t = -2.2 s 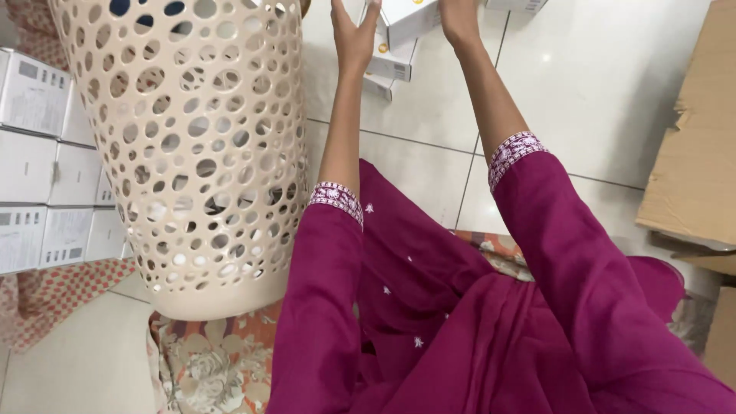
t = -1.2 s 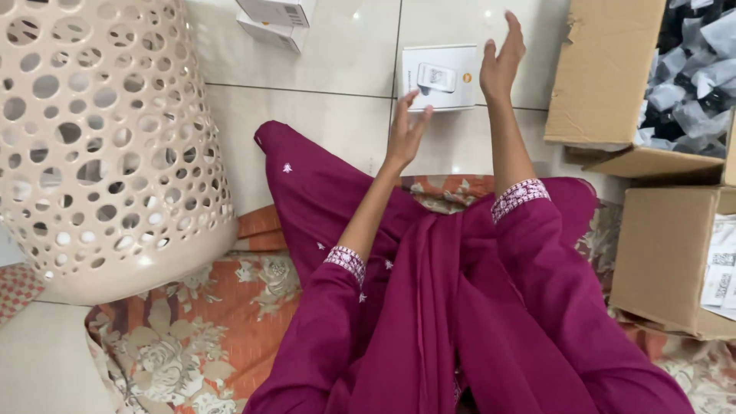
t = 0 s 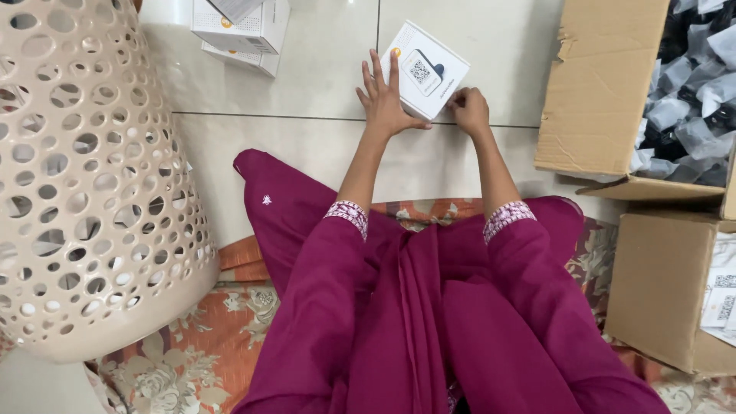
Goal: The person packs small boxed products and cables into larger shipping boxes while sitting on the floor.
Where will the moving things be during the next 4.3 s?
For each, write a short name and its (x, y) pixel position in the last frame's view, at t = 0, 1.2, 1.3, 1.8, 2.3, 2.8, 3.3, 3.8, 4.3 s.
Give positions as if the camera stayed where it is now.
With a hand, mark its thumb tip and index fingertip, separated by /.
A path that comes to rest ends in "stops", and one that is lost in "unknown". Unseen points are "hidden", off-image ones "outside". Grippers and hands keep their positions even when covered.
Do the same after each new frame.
white product box with hinged lid: (422, 72) (430, 99) (424, 97) (420, 79) (416, 83) (419, 90) (420, 102) (422, 102) (402, 95)
folded white cardboard insert: hidden hidden hidden hidden (417, 93) (417, 93) (416, 102) (446, 86) (505, 70)
left hand: (432, 133)/(391, 54) (402, 126)/(394, 79) (397, 137)/(394, 88) (408, 107)/(375, 94) (405, 123)/(379, 105) (397, 95)/(391, 83) (385, 90)/(385, 89) (393, 92)/(394, 81) (406, 120)/(398, 97)
right hand: (454, 102)/(455, 101) (444, 142)/(430, 135) (442, 148)/(429, 142) (441, 110)/(421, 107) outside (447, 91)/(449, 82) (426, 109)/(418, 68) (457, 59)/(452, 57) (506, 62)/(520, 40)

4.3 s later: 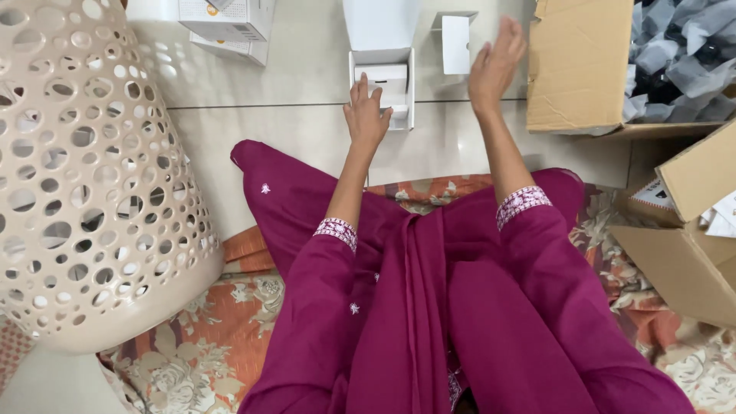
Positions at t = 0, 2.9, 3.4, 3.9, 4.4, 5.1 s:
coiled black cable: hidden (459, 53) (388, 106) (384, 99) (381, 104) (381, 104)
left hand: (390, 114)/(381, 90) (443, 55)/(440, 45) (379, 125)/(374, 91) (369, 108)/(368, 89) (445, 70)/(451, 45) (584, 84)/(591, 61)
right hand: (484, 48)/(496, 24) (448, 75)/(444, 55) (400, 107)/(398, 99) (398, 103)/(394, 102) (457, 71)/(458, 63) (572, 89)/(576, 75)

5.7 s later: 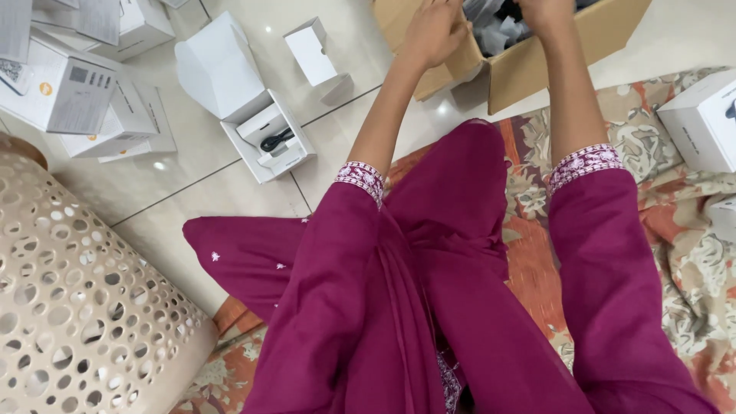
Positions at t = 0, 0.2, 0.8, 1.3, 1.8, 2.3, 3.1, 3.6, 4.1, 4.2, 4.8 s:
plastic-wrapped power adapter: hidden hidden (368, 50) (278, 112) (265, 119) (296, 139) (299, 126) (297, 125) (296, 120) (295, 119) (287, 117)
left hand: (469, 21)/outside (476, 10)/outside (390, 61)/(360, 35) (289, 121)/(275, 104) (263, 125)/(254, 110) (297, 136)/(290, 135) (295, 139)/(292, 139) (295, 140)/(290, 135) (291, 135)/(290, 133) (293, 135)/(288, 133) (288, 141)/(265, 125)

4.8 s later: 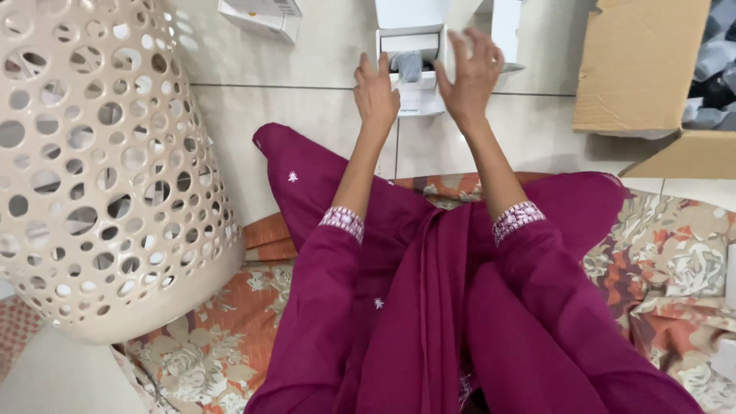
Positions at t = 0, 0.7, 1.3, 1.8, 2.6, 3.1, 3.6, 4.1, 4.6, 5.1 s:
white product box with hinged lid: (412, 69) (412, 69) (412, 69) (412, 69) (412, 69) (412, 69) (412, 69) (430, 69) (435, 71) (434, 80)
folded white cardboard insert: (506, 32) (450, 67) (403, 71) (407, 70) (423, 65) (437, 61) (428, 67) (430, 63) (434, 65) (430, 77)
left hand: (395, 88)/(384, 62) (419, 51)/(418, 39) (373, 59)/(376, 37) (368, 93)/(387, 36) (391, 88)/(399, 35) (406, 85)/(415, 19) (400, 99)/(402, 37) (403, 97)/(402, 39) (418, 102)/(404, 47) (420, 102)/(400, 66)
right hand: (438, 71)/(454, 36) (482, 84)/(468, 71) (424, 105)/(419, 36) (432, 99)/(421, 30) (446, 99)/(444, 34) (453, 97)/(456, 26) (452, 98)/(450, 32) (460, 90)/(451, 30) (460, 97)/(444, 35) (425, 119)/(409, 66)

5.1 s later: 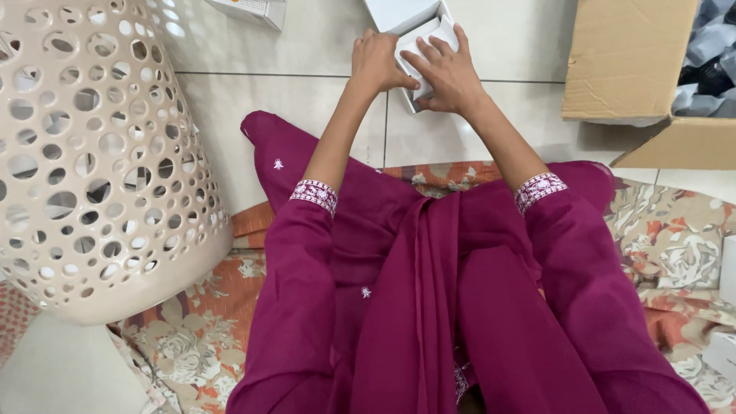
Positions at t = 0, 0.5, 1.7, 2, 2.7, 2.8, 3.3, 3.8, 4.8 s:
folded white cardboard insert: (425, 60) (431, 65) (430, 66) (419, 73) (420, 67) (421, 69) (419, 71) (424, 73) (428, 63)
left hand: (416, 87)/(395, 50) (414, 83)/(394, 37) (400, 104)/(394, 30) (400, 100)/(383, 50) (390, 81)/(369, 36) (398, 91)/(363, 37) (404, 91)/(382, 33) (404, 99)/(384, 36) (407, 73)/(395, 23)
right hand: (422, 105)/(404, 49) (426, 111)/(410, 63) (434, 96)/(404, 75) (432, 104)/(398, 75) (429, 97)/(398, 63) (424, 103)/(397, 67) (434, 109)/(407, 68) (462, 77)/(445, 35) (431, 104)/(419, 29)

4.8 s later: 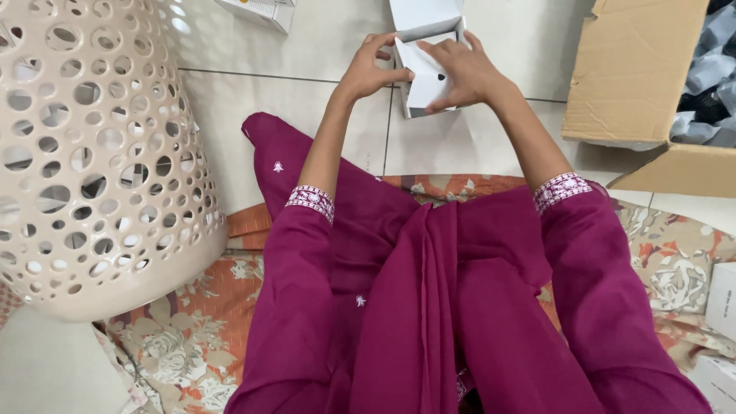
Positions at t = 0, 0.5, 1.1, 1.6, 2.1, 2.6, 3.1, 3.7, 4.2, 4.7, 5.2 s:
white product box with hinged lid: (434, 69) (433, 70) (417, 79) (417, 79) (417, 79) (417, 79) (423, 77) (423, 78) (423, 74) (424, 68) (419, 66)
folded white cardboard insert: (429, 74) (437, 69) (425, 67) (417, 61) (351, 22) (362, 56) stops
plastic-wrapped power adapter: hidden hidden hidden hidden (412, 80) (414, 85) (429, 62) (426, 79) (421, 70) stops
left hand: (408, 83)/(397, 33) (413, 115)/(401, 49) (383, 96)/(384, 44) (389, 93)/(394, 27) (364, 61)/(328, 16) (399, 92)/(391, 65) (386, 74)/(385, 64) (401, 69)/(401, 65) (405, 68)/(404, 64) (404, 72)/(403, 74) (403, 68)/(403, 67)
right hand: (430, 115)/(421, 41) (449, 104)/(430, 37) (427, 105)/(424, 37) (428, 95)/(422, 24) (427, 96)/(433, 27) (425, 101)/(419, 76) (428, 81)/(432, 51) (431, 95)/(425, 68) (424, 90)/(424, 60) (431, 80)/(424, 53) (426, 75)/(423, 59)

